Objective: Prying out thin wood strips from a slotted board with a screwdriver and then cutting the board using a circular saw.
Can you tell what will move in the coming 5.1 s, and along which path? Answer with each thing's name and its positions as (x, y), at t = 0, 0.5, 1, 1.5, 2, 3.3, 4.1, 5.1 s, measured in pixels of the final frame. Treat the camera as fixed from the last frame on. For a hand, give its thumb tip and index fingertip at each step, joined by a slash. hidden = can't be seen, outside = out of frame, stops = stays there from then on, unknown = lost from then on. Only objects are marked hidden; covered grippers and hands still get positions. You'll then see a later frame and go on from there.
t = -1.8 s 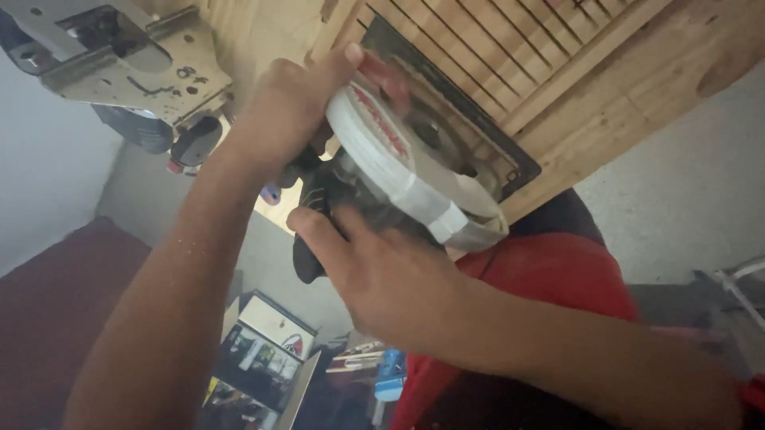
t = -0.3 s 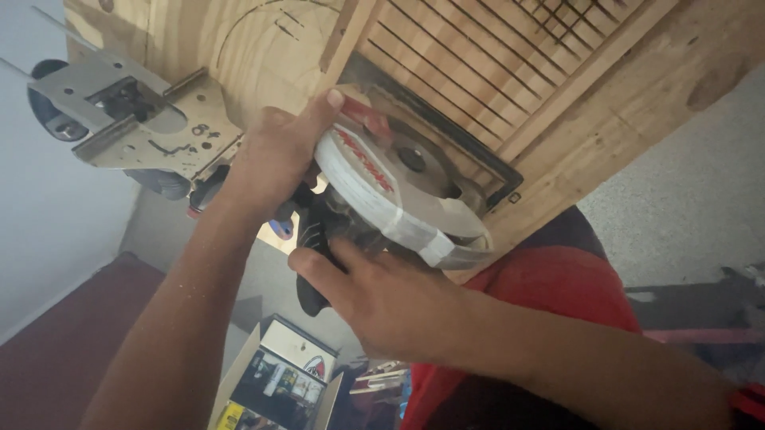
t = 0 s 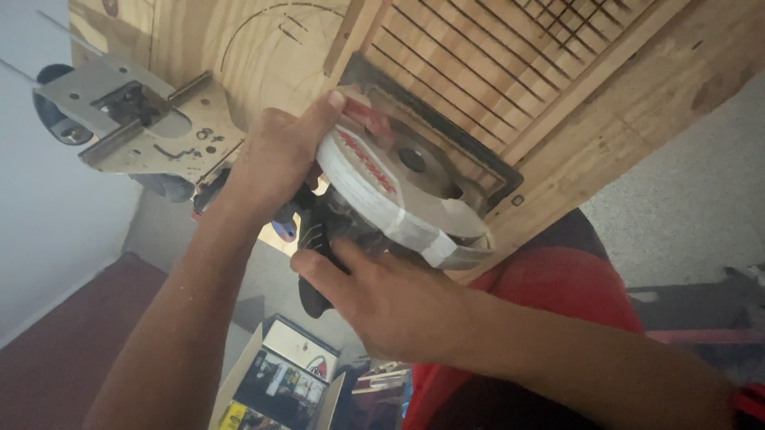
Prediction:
silver and black circular saw: (392, 195) (373, 183) (347, 166) (333, 156) (332, 152) (432, 220) (440, 225) (442, 224)
left hand: (340, 93)/(317, 168) (319, 73)/(362, 127) (279, 55)/(326, 106) (267, 40)/(276, 129) (267, 44)/(267, 123) (380, 127)/(372, 199) (392, 136)/(377, 206) (393, 137)/(365, 204)
right hand: (368, 302)/(303, 269) (340, 292)/(282, 260) (304, 279)/(245, 235) (288, 273)/(227, 227) (281, 269)/(223, 222) (378, 334)/(342, 290) (393, 336)/(352, 299) (382, 344)/(351, 304)

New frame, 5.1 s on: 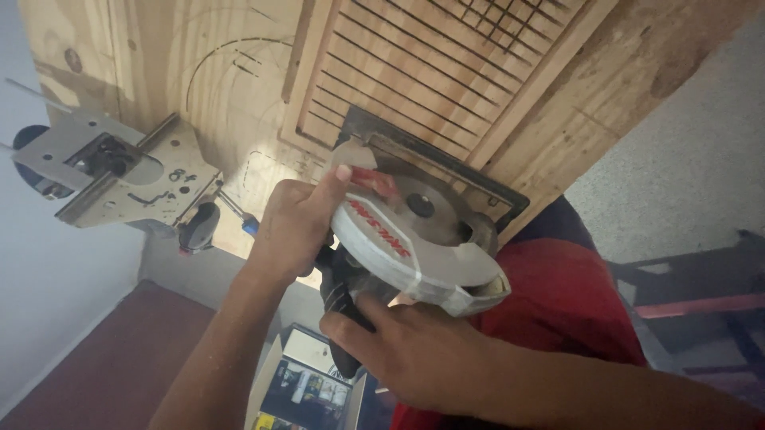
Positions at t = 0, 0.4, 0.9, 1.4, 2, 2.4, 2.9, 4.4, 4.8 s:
silver and black circular saw: (406, 241) (392, 234) (359, 228) (378, 299) (403, 272) (396, 263) (404, 263) stops
left hand: (346, 164)/(329, 230) (329, 152)/(319, 231) (285, 146)/(331, 175) (307, 229)/(344, 255) (343, 189)/(352, 243) (332, 184)/(331, 242) (340, 182)/(329, 247) (332, 180)/(377, 216) (336, 177)/(329, 246)
right hand: (359, 365)/(328, 327) (355, 357)/(314, 321) (310, 345)/(265, 303) outside/(296, 374) (349, 366)/(319, 333) (348, 357)/(315, 327) (356, 365)/(322, 331) stops

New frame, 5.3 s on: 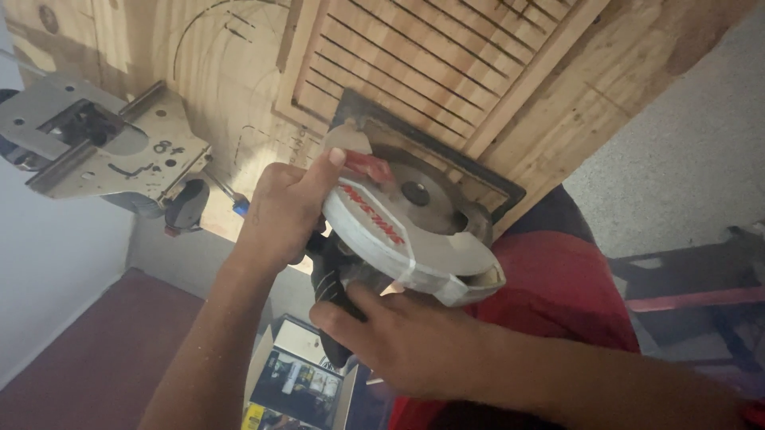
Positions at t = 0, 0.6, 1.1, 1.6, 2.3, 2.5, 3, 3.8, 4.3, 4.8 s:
silver and black circular saw: (404, 233) (394, 225) (368, 214) (331, 197) (296, 179) (292, 177) (280, 171) (306, 290) (387, 347) (518, 376)
left hand: (339, 147)/(323, 220) (328, 138)/(308, 216) (299, 124)/(289, 196) (255, 94)/(312, 148) (212, 72)/(279, 123) (210, 74)/(265, 119) (198, 66)/(263, 111) (210, 248)/(268, 255) (312, 351)/(341, 356) (462, 370)/(459, 367)
right hand: (367, 341)/(322, 313) (358, 340)/(310, 308) (325, 329)/(282, 300) (290, 306)/(244, 281) (257, 292)/(207, 264) (252, 295)/(202, 265) (240, 288)/(192, 261) (244, 411)/(223, 399) outside/(380, 413) outside/(584, 418)

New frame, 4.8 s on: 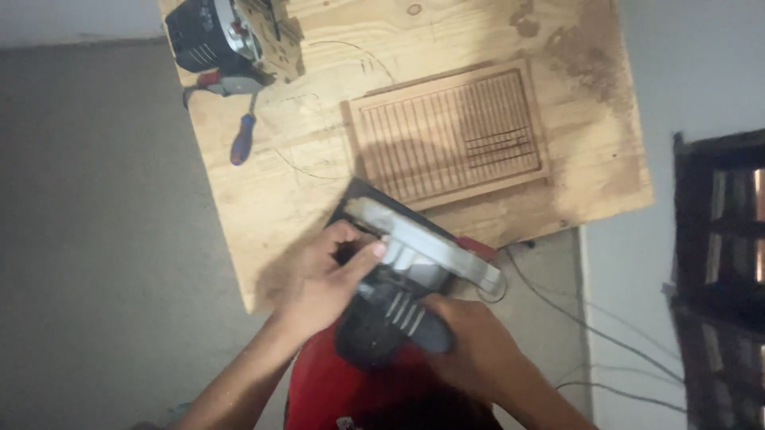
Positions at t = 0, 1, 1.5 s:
silver and black circular saw: (404, 272) outside outside
left hand: (382, 245)/(371, 255) (511, 297)/(503, 260) (607, 248)/(610, 242)
right hand: (424, 342)/(415, 329) outside outside

